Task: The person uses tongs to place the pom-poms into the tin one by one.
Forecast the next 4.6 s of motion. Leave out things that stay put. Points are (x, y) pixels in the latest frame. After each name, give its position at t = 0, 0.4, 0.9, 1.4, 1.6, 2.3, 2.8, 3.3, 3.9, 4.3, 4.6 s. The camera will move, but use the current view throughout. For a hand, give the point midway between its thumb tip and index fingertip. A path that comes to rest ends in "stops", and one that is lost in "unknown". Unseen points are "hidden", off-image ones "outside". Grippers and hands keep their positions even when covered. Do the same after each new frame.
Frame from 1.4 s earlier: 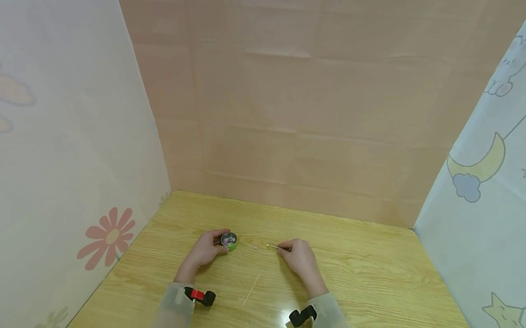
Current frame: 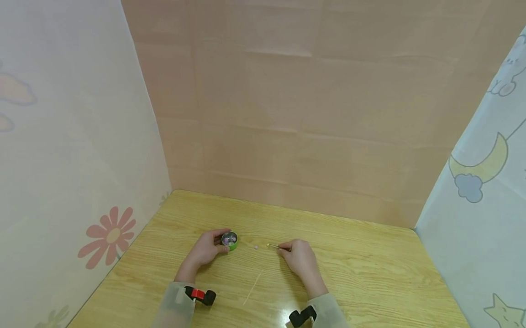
small metal tongs: (278, 247) (274, 246) (263, 244) (254, 242) (252, 241) (245, 241) (241, 239) (241, 241) (245, 242) (262, 238) (267, 242)
yellow pom-pom: (268, 245) (263, 243) (252, 241) (244, 240) (240, 239) (234, 239) (231, 239) hidden hidden hidden hidden
right hand: (281, 252) (278, 251) (266, 248) (257, 246) (254, 245) (249, 245) (245, 244) (245, 246) (250, 246) (264, 243) (270, 247)

